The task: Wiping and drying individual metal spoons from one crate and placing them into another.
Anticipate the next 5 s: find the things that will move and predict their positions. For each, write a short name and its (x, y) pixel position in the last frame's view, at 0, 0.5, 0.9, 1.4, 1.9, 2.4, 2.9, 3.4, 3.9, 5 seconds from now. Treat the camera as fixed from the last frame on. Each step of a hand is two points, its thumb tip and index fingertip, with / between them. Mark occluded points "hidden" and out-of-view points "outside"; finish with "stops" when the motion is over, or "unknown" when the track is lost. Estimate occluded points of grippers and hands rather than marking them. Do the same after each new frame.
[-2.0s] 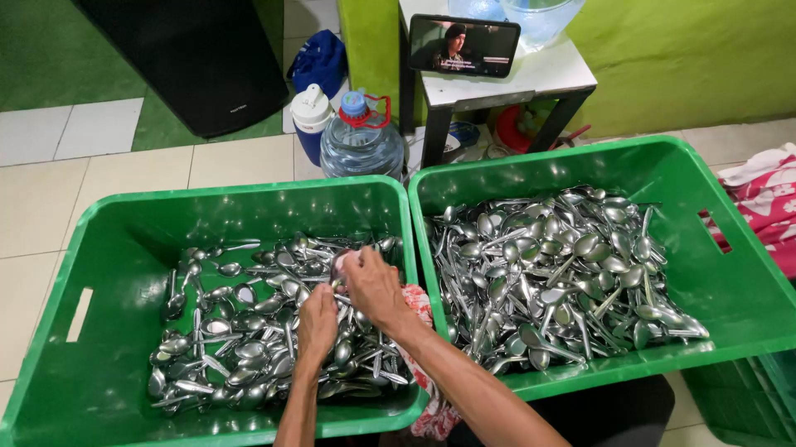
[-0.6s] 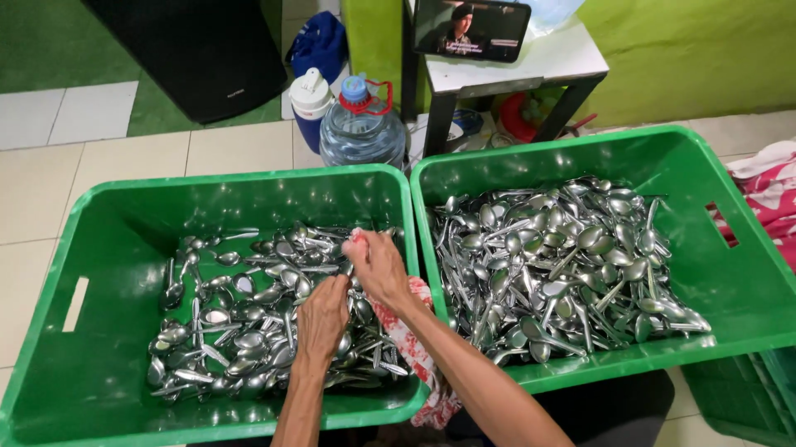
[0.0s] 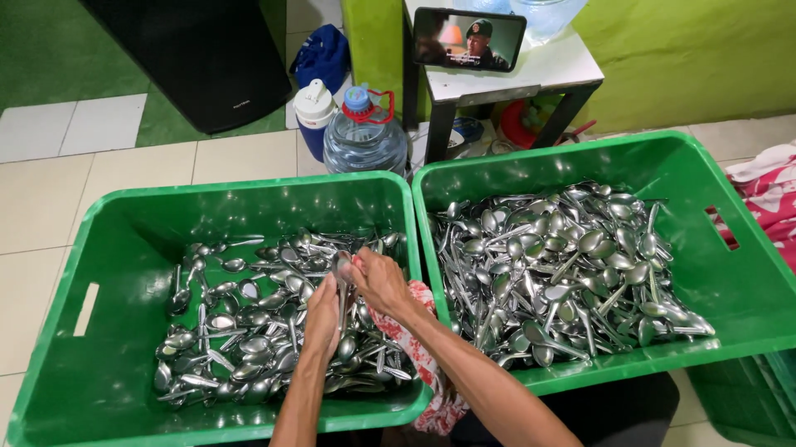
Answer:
red and white patterned cloth: (403, 328) (415, 306) (415, 306) (415, 305) (414, 305) (413, 311) (413, 313) (415, 316) (415, 314) (407, 323)
metal spoon: (342, 281) (334, 292) (323, 289) (319, 293) (293, 296) hidden hidden hidden hidden hidden
left hand: (335, 280)/(338, 267) (326, 278)/(340, 267) (299, 278)/(318, 266) (296, 278)/(305, 274) (251, 285)/(256, 300) (366, 237)/(371, 224) (330, 261)/(334, 255) (338, 252)/(341, 250) (325, 245)/(331, 238) (293, 285)/(294, 279)
right hand: (350, 273)/(357, 274) (332, 284)/(333, 274) (325, 320)/(330, 308) (338, 311)/(345, 304) (344, 307)/(343, 292) (356, 328)/(360, 319) (356, 327)/(359, 322) (355, 323)/(362, 325) (356, 320)/(363, 324) (365, 240)/(364, 234)

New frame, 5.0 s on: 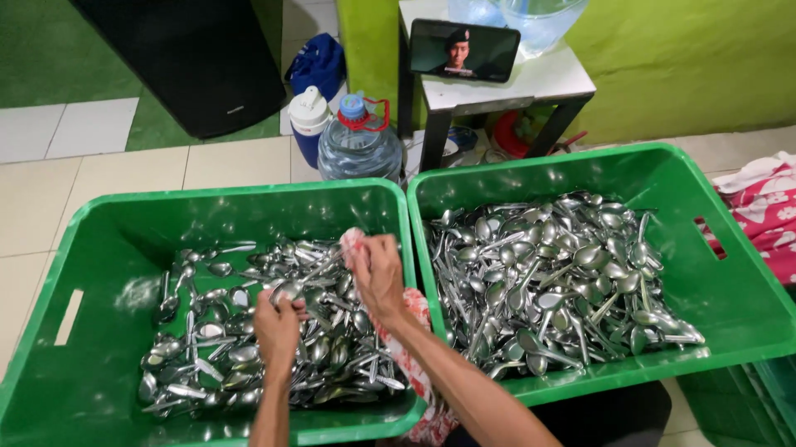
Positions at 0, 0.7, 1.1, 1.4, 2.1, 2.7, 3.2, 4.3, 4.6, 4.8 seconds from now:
red and white patterned cloth: (400, 335) (410, 311) (410, 311) (411, 310) (406, 308) (413, 313) (404, 310) stops
metal spoon: (305, 281) (302, 284) (298, 286) (291, 275) (297, 285) (292, 283) (303, 303) (301, 295) (290, 300) (295, 304)
left hand: (284, 296)/(285, 290) (278, 294)/(287, 291) (270, 297)/(280, 294) (254, 297)/(262, 293) (281, 292)/(287, 288) (251, 301)/(256, 300) (275, 298)/(283, 288) (276, 288)/(281, 299) (259, 296)/(266, 301) (278, 300)/(282, 305)
right hand: (358, 251)/(357, 245) (354, 266)/(334, 252) (350, 270)/(330, 256) (347, 250)/(343, 255) (325, 297)/(316, 283) (356, 280)/(348, 257) (325, 317)/(320, 304) (319, 311)/(309, 283) (315, 312)/(315, 298) (316, 314)/(314, 294)

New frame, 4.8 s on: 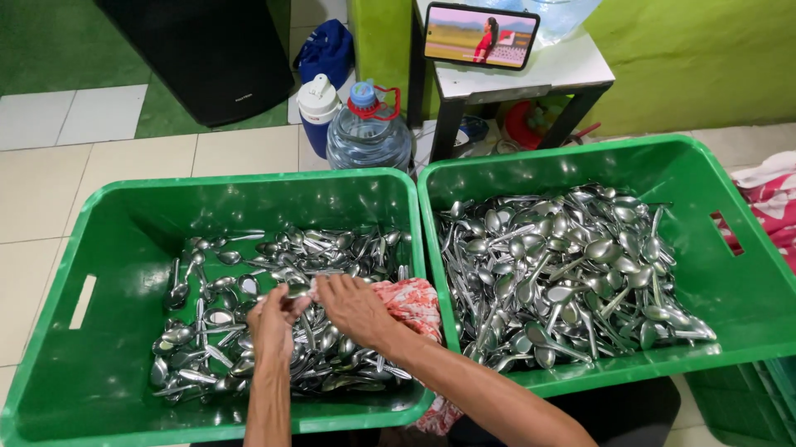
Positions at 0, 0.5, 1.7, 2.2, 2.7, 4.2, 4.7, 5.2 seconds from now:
red and white patterned cloth: (409, 304) (413, 305) (396, 335) (394, 335) (414, 319) (417, 309) (408, 340) (407, 337)
metal spoon: (302, 291) (306, 275) (344, 228) (349, 234) (287, 266) (337, 281) (343, 268) (344, 268)
left hand: (285, 286)/(289, 292) (286, 278)/(282, 274) (341, 295)/(342, 319) (334, 281)/(346, 273) (275, 287)/(290, 279) (330, 296)/(345, 309) (325, 298)/(341, 299) (325, 295)/(339, 301)
right hand: (322, 301)/(321, 281) (339, 307)/(343, 300) (355, 261)/(356, 267) (354, 268)/(355, 272) (334, 304)/(339, 302) (347, 264)/(347, 264) (365, 251)/(362, 233) (360, 245)/(356, 241)

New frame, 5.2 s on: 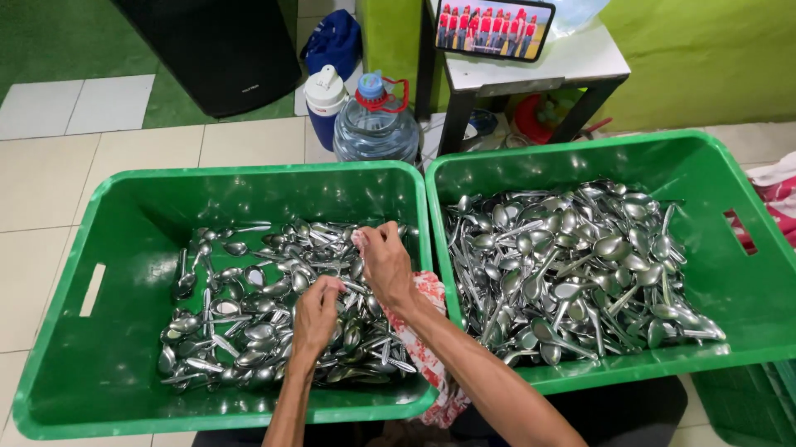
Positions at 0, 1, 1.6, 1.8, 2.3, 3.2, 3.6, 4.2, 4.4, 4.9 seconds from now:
red and white patterned cloth: (410, 333) (412, 333) (403, 330) (400, 329) (398, 327) (392, 314) (402, 321) (398, 337) (399, 338) (416, 304)
metal spoon: (348, 263) (348, 274) (355, 266) (351, 264) (354, 258) (345, 253) (353, 255) (341, 260) (338, 263) (322, 267)
left hand: (330, 290)/(343, 296) (339, 294)/(342, 294) (347, 290)/(353, 284) (344, 290)/(346, 271) (349, 292)/(347, 271) (331, 276)/(338, 296) (340, 281)/(348, 304) (321, 245)/(333, 248) (324, 236)/(348, 230) (320, 243)/(346, 244)
right hand: (365, 241)/(361, 237) (357, 250)/(356, 251) (371, 240)/(363, 245) (373, 243)/(363, 253) (357, 250)/(359, 254) (358, 242)/(342, 254) (378, 233)/(367, 218) (342, 272)/(342, 283) (335, 280)/(336, 300) (336, 268)/(332, 255)

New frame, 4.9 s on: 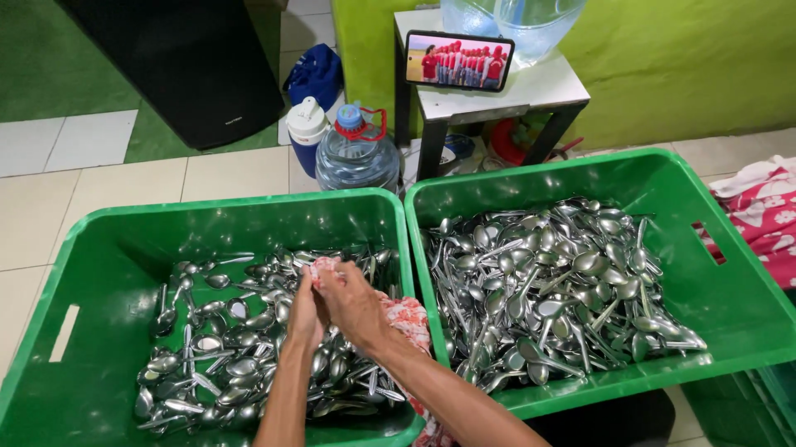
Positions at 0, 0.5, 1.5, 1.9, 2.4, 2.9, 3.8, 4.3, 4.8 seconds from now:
red and white patterned cloth: (405, 323) (404, 328) (388, 360) (405, 331) (398, 353) (400, 338) stops
metal spoon: (310, 291) (296, 296) (275, 305) (279, 306) (285, 308) (290, 310) (285, 253) hidden hidden
left hand: (307, 266)/(334, 266) (272, 274)/(288, 272) (255, 290)/(255, 268) (304, 268)/(333, 258) (318, 277)/(333, 266) (265, 290)/(267, 274) (320, 246)/(315, 236) (513, 383)/(500, 394) (517, 393)/(516, 410)
right hand: (324, 290)/(320, 278) (322, 333)/(317, 329) (307, 339)/(340, 348) (319, 299)/(320, 277) (311, 315)/(331, 319) (321, 346)/(307, 326) (331, 328)/(338, 334) (310, 360)/(332, 357) (313, 363)/(334, 356)

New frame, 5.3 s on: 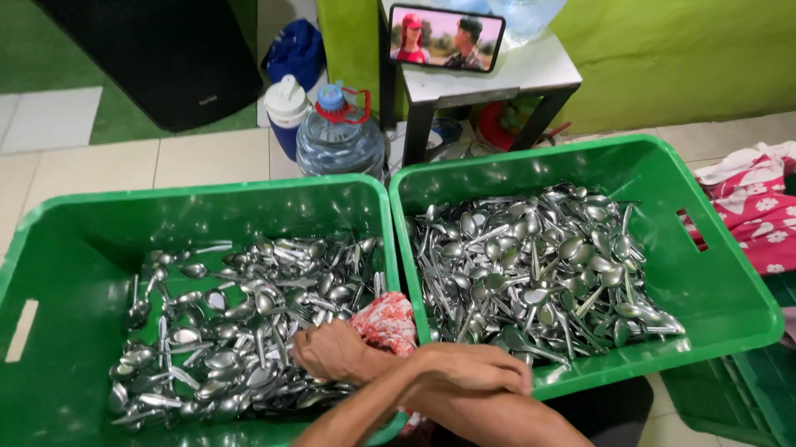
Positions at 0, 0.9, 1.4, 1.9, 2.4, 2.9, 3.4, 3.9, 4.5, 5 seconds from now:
red and white patterned cloth: (386, 323) (381, 335) (382, 334) (372, 333) (374, 333) (368, 330) (376, 338) (388, 324) stops
metal spoon: hidden hidden (301, 220) (276, 247) (305, 254) (294, 247) (290, 247) (311, 261) (313, 274) (322, 268)
left hand: (525, 388)/(522, 404) (290, 258)/(291, 251) (296, 233)/(294, 232) (277, 267)/(285, 267) (310, 277)/(318, 274) (297, 269)/(304, 272) (299, 267)/(305, 269) (309, 268)/(319, 287) (316, 290)/(318, 301) (318, 289)/(322, 299)
right hand: (293, 350)/(316, 346) (292, 350)/(296, 351) (301, 339)/(296, 333) (321, 281)/(325, 279) (329, 279)/(326, 264) (319, 285)/(330, 276) (334, 286)/(324, 268) (326, 254)/(323, 240) (314, 258)/(318, 250) (333, 246)/(333, 240)

